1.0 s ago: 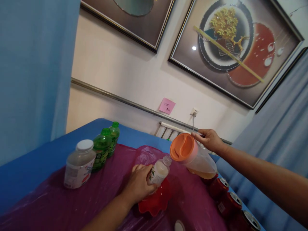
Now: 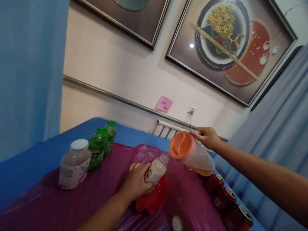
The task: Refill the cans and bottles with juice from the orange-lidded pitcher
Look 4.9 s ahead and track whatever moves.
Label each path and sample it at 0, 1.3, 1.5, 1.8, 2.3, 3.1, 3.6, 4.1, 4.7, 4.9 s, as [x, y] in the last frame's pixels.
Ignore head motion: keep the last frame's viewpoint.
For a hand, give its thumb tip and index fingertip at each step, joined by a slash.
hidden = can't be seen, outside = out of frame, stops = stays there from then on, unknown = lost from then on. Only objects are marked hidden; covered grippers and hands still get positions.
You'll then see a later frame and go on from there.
right hand: [190, 132]/[201, 139] [192, 133]/[205, 140] [193, 133]/[205, 140] [193, 133]/[206, 139] [192, 132]/[206, 139] [195, 132]/[209, 138] [196, 132]/[209, 138] [196, 133]/[211, 139] stops

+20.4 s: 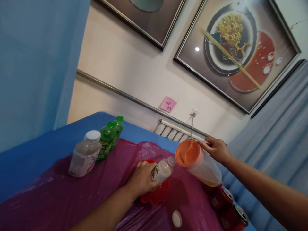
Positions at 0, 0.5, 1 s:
clear pitcher with orange lid: [198, 163] [194, 165] [187, 167]
small clear bottle with white label: [163, 171] [163, 171] [159, 166]
left hand: [160, 186]/[158, 174] [159, 184]/[158, 173] [159, 174]/[157, 158]
right hand: [198, 142]/[211, 148] [204, 143]/[210, 154] [207, 160]/[205, 172]

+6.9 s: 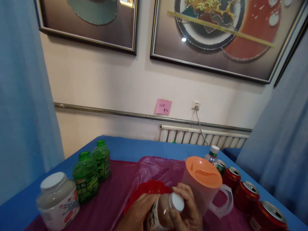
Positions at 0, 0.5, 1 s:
right hand: [173, 212]/[174, 191] [178, 209]/[178, 189] [176, 213]/[182, 188]

